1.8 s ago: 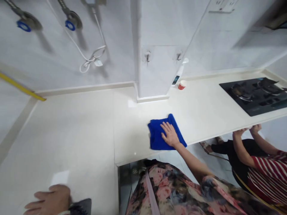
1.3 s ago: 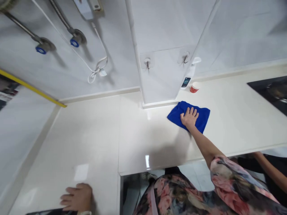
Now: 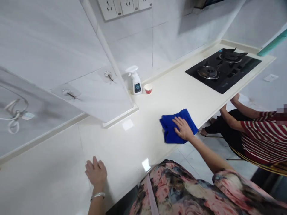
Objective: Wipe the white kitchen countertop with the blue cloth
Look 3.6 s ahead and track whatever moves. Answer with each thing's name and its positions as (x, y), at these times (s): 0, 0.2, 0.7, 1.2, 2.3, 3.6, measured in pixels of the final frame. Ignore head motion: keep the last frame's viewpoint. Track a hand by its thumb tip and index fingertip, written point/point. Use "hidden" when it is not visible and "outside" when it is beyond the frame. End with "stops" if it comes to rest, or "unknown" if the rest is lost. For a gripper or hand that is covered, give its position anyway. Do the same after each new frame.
blue cloth: (178, 127) (182, 115) (150, 134) (169, 139) (151, 108) (159, 144)
left hand: (100, 159)/(95, 156) (101, 163)/(95, 159) (101, 162)/(95, 156) (101, 163)/(95, 159) (100, 165)/(95, 162) (99, 175)/(96, 169)
right hand: (175, 127)/(173, 119) (176, 114)/(179, 108) (142, 138)/(142, 127) (168, 141)/(164, 132) (144, 109)/(144, 102) (156, 148)/(148, 142)

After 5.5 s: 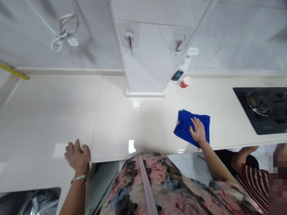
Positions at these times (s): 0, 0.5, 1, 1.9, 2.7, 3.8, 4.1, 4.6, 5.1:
blue cloth: (193, 128) (200, 110) (178, 108) (150, 137) (154, 119) (136, 135) (137, 119) (99, 120) (102, 147)
right hand: (190, 127)/(191, 119) (195, 107)/(202, 104) (172, 106)/(176, 99) (149, 141)/(141, 136) (148, 117)/(152, 109) (137, 136)/(130, 130) (134, 117)/(134, 108) (92, 122)/(92, 112) (102, 151)/(90, 147)

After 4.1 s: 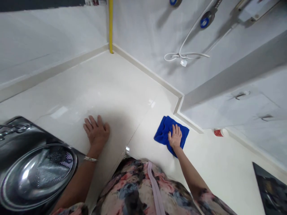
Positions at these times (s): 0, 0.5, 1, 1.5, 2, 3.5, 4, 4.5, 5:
blue cloth: (171, 135) (142, 115) (136, 140) (159, 135) (151, 114) (149, 104) (104, 108) (121, 143) (111, 143)
left hand: (106, 124)/(99, 115) (106, 125)/(99, 117) (105, 124)/(98, 117) (78, 126)/(72, 118) (77, 126)/(75, 119) (76, 128)/(75, 121) (73, 128)/(74, 122) (70, 128)/(70, 121) (50, 121)/(49, 115)
right hand: (170, 132)/(173, 124) (137, 112)/(140, 105) (133, 144)/(127, 134) (158, 134)/(156, 125) (147, 110)/(152, 106) (145, 101)/(149, 95) (99, 110)/(95, 100) (121, 146)/(111, 139) (111, 145)/(97, 138)

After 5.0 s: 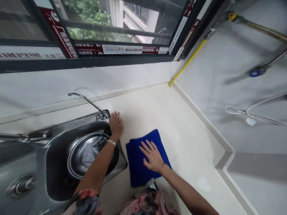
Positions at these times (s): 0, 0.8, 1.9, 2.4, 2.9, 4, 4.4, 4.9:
blue cloth: (147, 158) (139, 112) (146, 143) (132, 109) (162, 107) (146, 140) (141, 109) (169, 108)
right hand: (145, 160)/(138, 147) (136, 111)/(134, 104) (143, 145)/(137, 135) (127, 109)/(124, 102) (160, 103)/(162, 99) (141, 140)/(141, 129) (138, 108)/(138, 101) (167, 104)/(170, 101)

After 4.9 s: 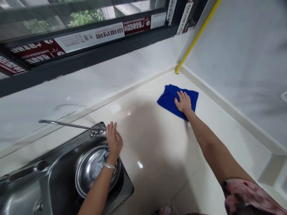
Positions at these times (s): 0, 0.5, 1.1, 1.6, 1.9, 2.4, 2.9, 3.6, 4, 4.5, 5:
blue cloth: (178, 102) (209, 152) (197, 182) (197, 178) (179, 169) (176, 166) (181, 163) (214, 162) (216, 137) (161, 112) (151, 138)
left hand: (115, 132)/(116, 123) (117, 129)/(117, 121) (178, 158)/(179, 146) (182, 166)/(181, 155) (164, 153)/(163, 147) (177, 145)/(174, 142) (195, 165)/(192, 149) (235, 173)/(234, 157) (236, 143)/(235, 133) (172, 109)/(167, 101) (165, 136)/(159, 124)
right hand: (175, 98)/(179, 92) (206, 148)/(211, 140) (224, 213)/(226, 197) outside outside outside outside outside outside outside outside

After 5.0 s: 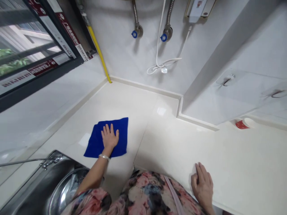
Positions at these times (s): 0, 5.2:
blue cloth: (108, 138) (115, 105)
left hand: (117, 130)/(111, 125) (119, 99)/(114, 96)

